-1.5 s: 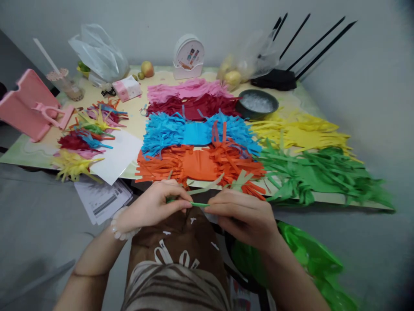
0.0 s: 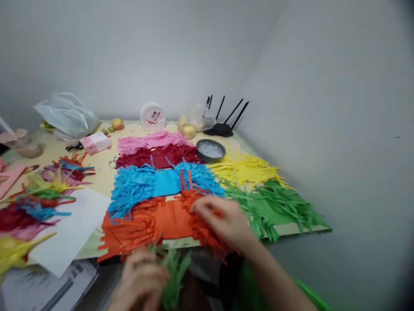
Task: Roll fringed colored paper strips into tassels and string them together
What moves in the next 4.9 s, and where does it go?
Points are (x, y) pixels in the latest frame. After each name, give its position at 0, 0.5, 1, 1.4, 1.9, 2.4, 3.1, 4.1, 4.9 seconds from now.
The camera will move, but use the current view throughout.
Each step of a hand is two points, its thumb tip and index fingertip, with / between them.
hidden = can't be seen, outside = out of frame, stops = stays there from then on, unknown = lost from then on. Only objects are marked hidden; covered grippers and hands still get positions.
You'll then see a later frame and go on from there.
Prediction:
green fringed paper tassel: hidden hidden (178, 259) (167, 281) (152, 301) (156, 291) (161, 295) (155, 286) outside
right hand: (196, 198)/(192, 201) (200, 148)/(202, 146) (197, 151)/(196, 156) (174, 260)/(177, 253) (163, 280)/(167, 276) (167, 269)/(169, 267) (166, 267)/(167, 265) (169, 256)/(171, 263) (150, 279)/(151, 279)

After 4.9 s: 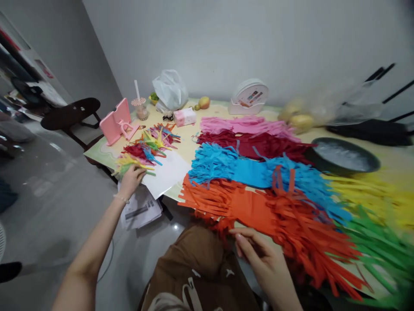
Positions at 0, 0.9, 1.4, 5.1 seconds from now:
right hand: (233, 233)/(228, 234) outside outside outside

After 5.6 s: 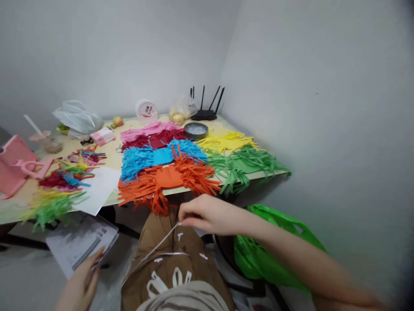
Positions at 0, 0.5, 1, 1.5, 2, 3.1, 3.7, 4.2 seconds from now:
green fringed paper tassel: (52, 210) (52, 210) (52, 210) (52, 210) (52, 210) (52, 210) (43, 212) (64, 215)
thin white string: (155, 247) (205, 204) (181, 211) (166, 195) (164, 198) (161, 202) (151, 216) (148, 218)
left hand: (111, 259)/(113, 245) (182, 215)/(181, 224) (176, 209)/(176, 217) (167, 194)/(165, 202) (159, 201)/(161, 206) (163, 203)/(165, 210) (78, 207)/(80, 197) (79, 203)/(80, 202)
right hand: (183, 223)/(182, 228) (222, 186)/(224, 191) (220, 177)/(222, 179) (167, 192)/(168, 195) (169, 194)/(169, 199) (163, 197)/(162, 202) (156, 199)/(159, 208) (151, 203)/(155, 211)

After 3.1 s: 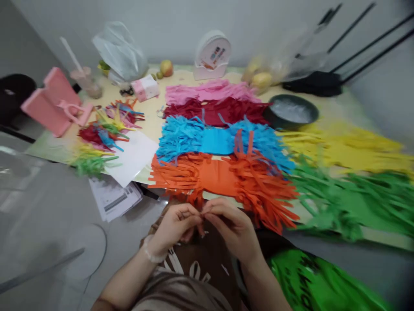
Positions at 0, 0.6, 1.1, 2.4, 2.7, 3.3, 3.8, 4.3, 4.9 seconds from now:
green fringed paper tassel: (91, 164) (75, 164) (94, 171) (79, 163) (80, 162) (90, 168) (40, 165) (168, 237) (181, 233)
bunch of multicolored paper tassels: (96, 140) (96, 140) (96, 140) (95, 140) (93, 141) (85, 146) (4, 136) (174, 228) (194, 214)
thin white string: (201, 215) (183, 226) (177, 226) (173, 226) (172, 226) (172, 230) (169, 219) (202, 192) (213, 205)
left hand: (204, 218)/(202, 223) (107, 167)/(109, 157) (108, 163)/(109, 160) (110, 153)/(114, 146) (113, 150)/(118, 143) (105, 148)/(106, 143) (3, 120)/outside (194, 189)/(185, 182) (198, 193)/(201, 195)
right hand: (208, 214)/(205, 221) (196, 209)/(195, 217) (187, 211)/(188, 218) (179, 209)/(180, 219) (177, 209)/(178, 218) (178, 212)/(178, 220) (176, 205)/(174, 206) (202, 193)/(193, 187) (206, 187)/(198, 170)

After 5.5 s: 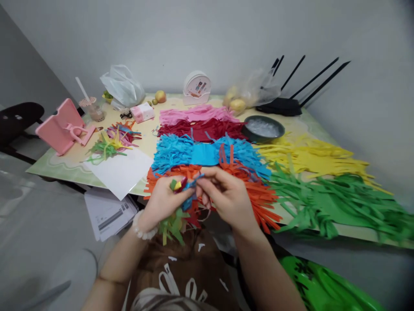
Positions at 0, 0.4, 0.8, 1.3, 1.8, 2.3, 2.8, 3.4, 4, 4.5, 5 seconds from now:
green fringed paper tassel: (173, 225) (173, 185) (180, 188) (183, 191) (183, 189) (179, 193) (175, 193) (177, 192) (176, 196) (176, 195) (178, 197)
bunch of multicolored paper tassels: (182, 197) (181, 166) (186, 171) (191, 172) (188, 171) (188, 178) (183, 180) (186, 180) (187, 183) stops
thin white string: (206, 212) (211, 141) (205, 183) (204, 183) (209, 199) (209, 185) (204, 187) (203, 178) (204, 180) (203, 185) (204, 186)
left hand: (197, 187)/(194, 194) (190, 144)/(188, 142) (194, 156)/(195, 151) (200, 158)/(204, 159) (198, 157)/(196, 161) (194, 154)/(195, 154) (190, 154)/(191, 167) (193, 155)/(189, 168) (194, 156)/(194, 165) (196, 158)/(188, 172) (200, 162)/(195, 174)
right hand: (198, 178)/(195, 179) (205, 134)/(204, 130) (202, 152)/(204, 152) (215, 142)/(214, 145) (195, 151)/(191, 153) (204, 149)/(204, 149) (200, 163)/(197, 166) (202, 163)/(199, 168) (201, 163)/(200, 169) (199, 165)/(195, 159) (199, 163)/(193, 155)

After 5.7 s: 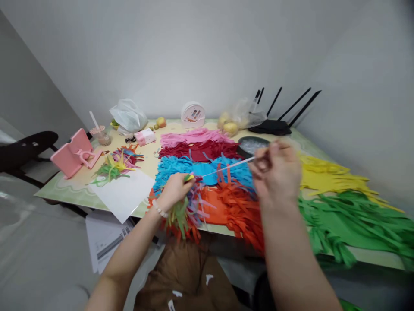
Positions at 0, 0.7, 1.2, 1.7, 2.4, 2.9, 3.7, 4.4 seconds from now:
green fringed paper tassel: (179, 216) (165, 217) (173, 213) (176, 218) (177, 219) (177, 211) (178, 216) (179, 199)
thin white string: (228, 167) (200, 203) (194, 203) (205, 211) (196, 205) (197, 201) (226, 168) (197, 187)
left hand: (196, 181)/(188, 189) (191, 188)/(188, 193) (184, 177)/(184, 177) (194, 188)/(193, 193) (190, 186)/(191, 191) (187, 181)/(189, 180) (191, 185)/(194, 184) (188, 183)/(189, 182)
right hand: (271, 142)/(274, 148) (182, 174)/(184, 178) (188, 184)/(192, 181) (193, 180)/(197, 182) (189, 180)/(189, 182) (194, 185)/(197, 186) (276, 140)/(277, 146) (197, 174)/(196, 174)

